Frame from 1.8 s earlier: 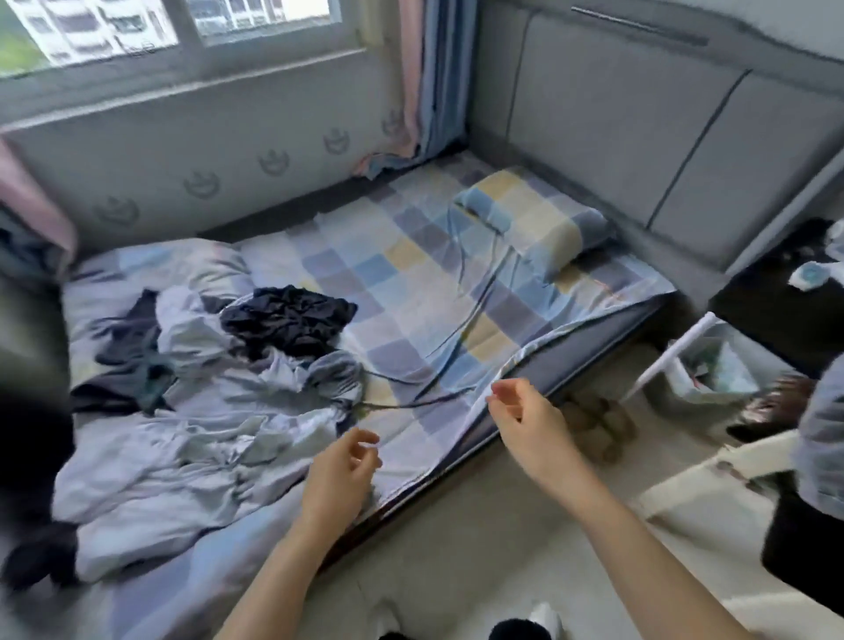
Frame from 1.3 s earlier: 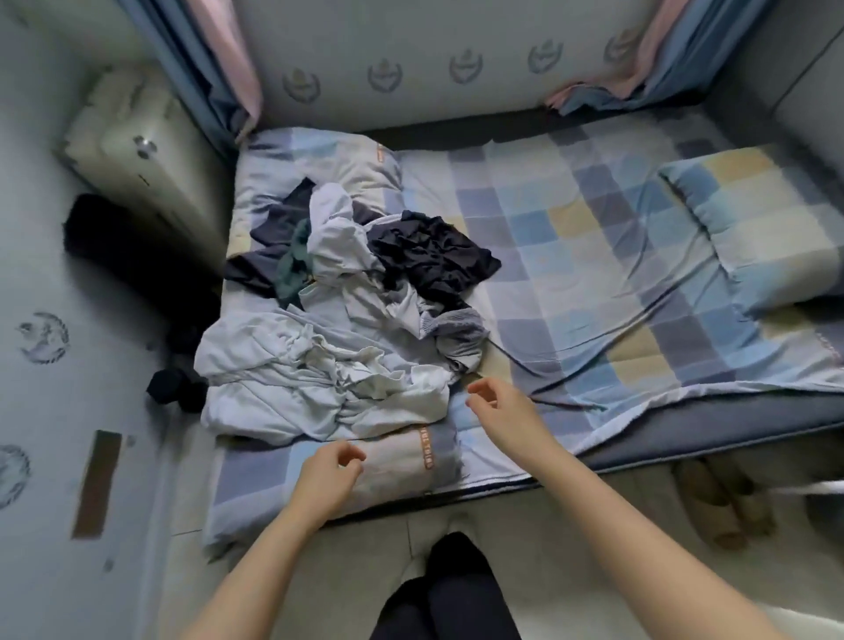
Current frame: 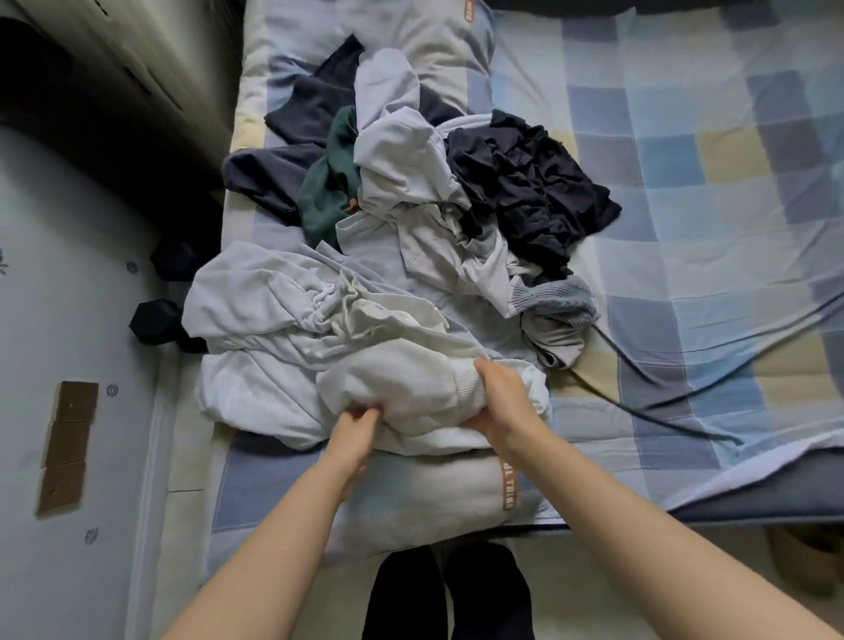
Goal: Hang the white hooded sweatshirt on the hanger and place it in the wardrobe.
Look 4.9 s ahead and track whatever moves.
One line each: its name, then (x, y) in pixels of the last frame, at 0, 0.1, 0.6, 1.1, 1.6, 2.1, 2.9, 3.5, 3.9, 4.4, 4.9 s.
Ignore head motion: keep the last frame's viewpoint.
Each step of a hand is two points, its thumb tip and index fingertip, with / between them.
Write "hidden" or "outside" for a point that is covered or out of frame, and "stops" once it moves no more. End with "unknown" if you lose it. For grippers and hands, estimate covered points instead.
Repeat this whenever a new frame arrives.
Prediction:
white hooded sweatshirt with blue letters: (346, 354) (342, 356) (311, 375) (485, 462) hidden hidden hidden hidden hidden hidden hidden
left hand: (380, 400)/(374, 406) (373, 390)/(350, 389) (411, 403)/(339, 342) (368, 329)/(353, 343) (433, 358)/(454, 398) unknown
right hand: (472, 365)/(452, 365) (484, 348)/(457, 349) (620, 230)/(506, 268) unknown

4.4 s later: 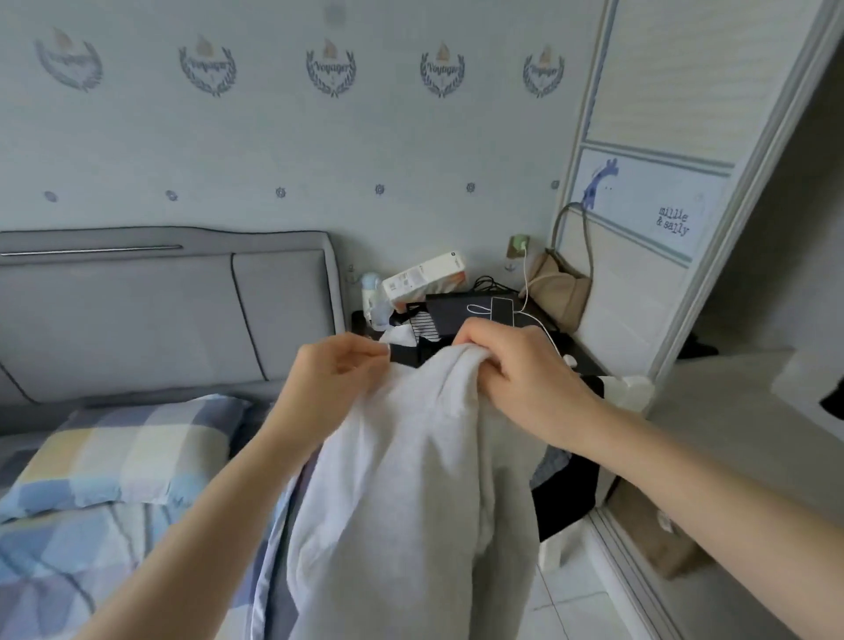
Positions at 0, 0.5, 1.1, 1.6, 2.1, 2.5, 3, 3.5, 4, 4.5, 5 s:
white hooded sweatshirt with blue letters: (415, 495) (444, 458) (479, 443) (571, 440) (695, 425) (759, 432) (816, 463) (740, 386) (731, 334) (743, 354) (808, 344)
left hand: (384, 350)/(391, 355) (376, 426)/(362, 417) (446, 344)/(447, 323) (516, 389)/(495, 420) (610, 346)/(618, 360) (670, 399)/(643, 447) (690, 356)/(702, 348) (780, 284)/(798, 275) (767, 253)/(787, 240) (780, 253)/(786, 262) (799, 301)/(796, 305)
right hand: (473, 362)/(460, 368) (461, 332)/(467, 333) (559, 321)/(544, 312) (662, 307)/(638, 291) (779, 316)/(754, 298) outside/(838, 298) outside (769, 375)/(754, 371) (767, 354)/(754, 360) (827, 360)/(827, 373) outside

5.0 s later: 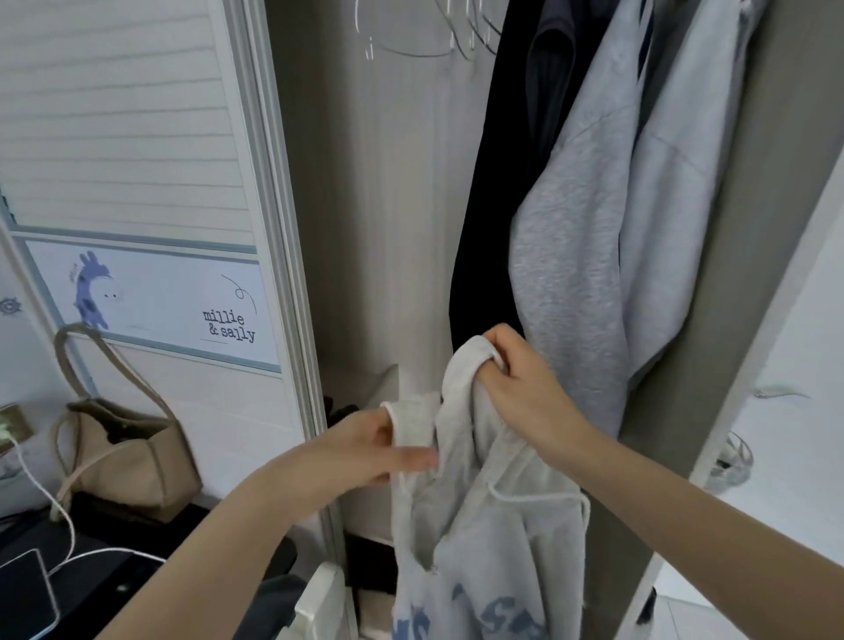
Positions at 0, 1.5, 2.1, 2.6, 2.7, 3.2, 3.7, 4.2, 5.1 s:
white hooded sweatshirt with blue letters: (488, 528) (402, 462) (465, 379) (454, 304) (452, 297) (398, 255) (382, 224) (398, 212) (416, 210)
left hand: (441, 464)/(431, 447) (345, 271)/(346, 264) (429, 346)/(410, 313) (364, 301)/(328, 300) (356, 276)/(351, 289) (364, 166)/(366, 178) (359, 98)/(354, 122) (366, 112)/(370, 123) (384, 135)/(387, 150)
right hand: (476, 348)/(477, 361) (439, 396)/(453, 405) (449, 218)/(437, 220) (517, 144)/(502, 145) (511, 147)/(499, 147) (468, 154)/(477, 164) outside outside outside

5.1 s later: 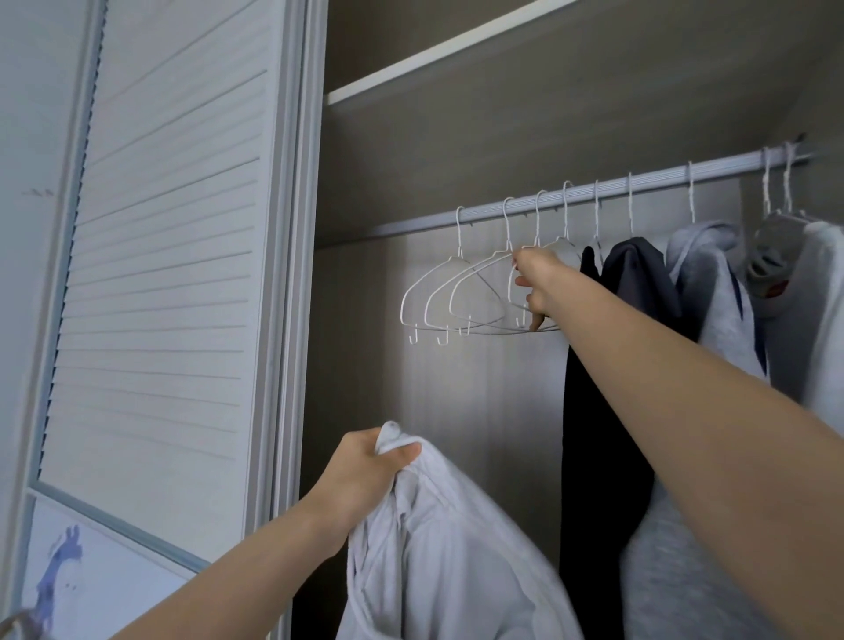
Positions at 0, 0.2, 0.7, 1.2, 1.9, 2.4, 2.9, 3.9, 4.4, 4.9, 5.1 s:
white hooded sweatshirt with blue letters: (448, 554) (441, 561) outside outside outside outside outside outside hidden hidden hidden
white wire hanger: (554, 277) (571, 246) (570, 332) (703, 322) (826, 557) outside outside outside outside outside outside
left hand: (412, 444)/(415, 459) (404, 446)/(406, 461) (373, 485)/(379, 499) (360, 584)/(359, 596) (351, 518)/(341, 523) (402, 575)/(401, 599) outside outside outside outside outside
right hand: (513, 257)/(515, 265) (535, 248)/(528, 256) (545, 361)/(538, 387) (726, 430)/(700, 489) unknown

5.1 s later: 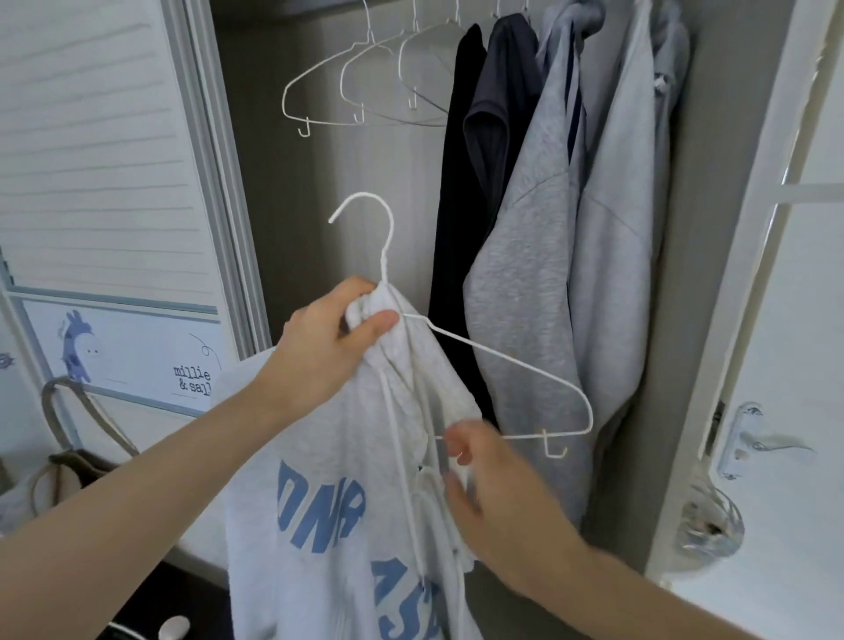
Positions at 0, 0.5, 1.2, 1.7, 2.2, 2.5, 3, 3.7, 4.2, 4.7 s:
white hooded sweatshirt with blue letters: (350, 488) (313, 503) (358, 555) (337, 555) (355, 546) (408, 554) (425, 536) (430, 510) (434, 447) (418, 335)
white wire hanger: (422, 363) (340, 356) (337, 406) (309, 379) (331, 374) (420, 365) (422, 375) (455, 357) (427, 293) (407, 184)
left hand: (392, 310)/(386, 304) (302, 301)/(294, 305) (317, 393)/(303, 380) (296, 349)/(287, 353) (320, 344)/(314, 352) (421, 378)/(404, 380) (421, 366)/(404, 360) (358, 363)/(324, 368) (309, 266)/(303, 305) (379, 228)/(381, 198)
right hand: (442, 465)/(437, 436) (473, 547)/(472, 518) (491, 372)/(476, 384) (466, 391)/(475, 407) (461, 365)/(498, 401) (439, 352)/(454, 384) (479, 354)/(500, 403) (534, 419)/(522, 381) (499, 339)/(512, 372) (425, 195)/(414, 225)

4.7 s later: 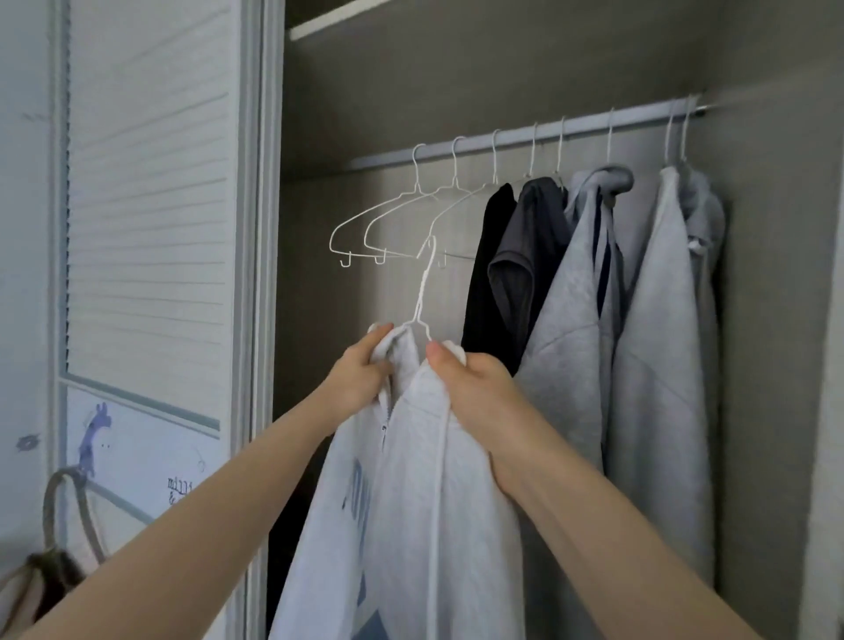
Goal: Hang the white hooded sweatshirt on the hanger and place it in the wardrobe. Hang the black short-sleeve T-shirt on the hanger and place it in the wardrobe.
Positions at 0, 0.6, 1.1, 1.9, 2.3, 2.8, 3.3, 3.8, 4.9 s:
white hooded sweatshirt with blue letters: (409, 501) (425, 370) (461, 339) (472, 340) (440, 358) (431, 382) (428, 410) (439, 422) hidden
white wire hanger: (418, 327) (462, 211) (478, 170) (473, 177) (465, 191) (474, 195) (474, 195) (474, 195) hidden
left hand: (392, 362)/(399, 331) (451, 224)/(448, 218) (438, 242)/(423, 230) (423, 256)/(404, 227) (429, 317)/(439, 291) (423, 365)/(417, 344) (411, 398)/(416, 367) (339, 550)/(336, 499) unknown
right hand: (430, 345)/(415, 376) (440, 220)/(440, 237) (463, 177)/(470, 183) (462, 192)/(471, 191) (458, 209)/(466, 206) (447, 233)/(474, 210) (446, 271)/(465, 235) (393, 471)/(407, 415) unknown

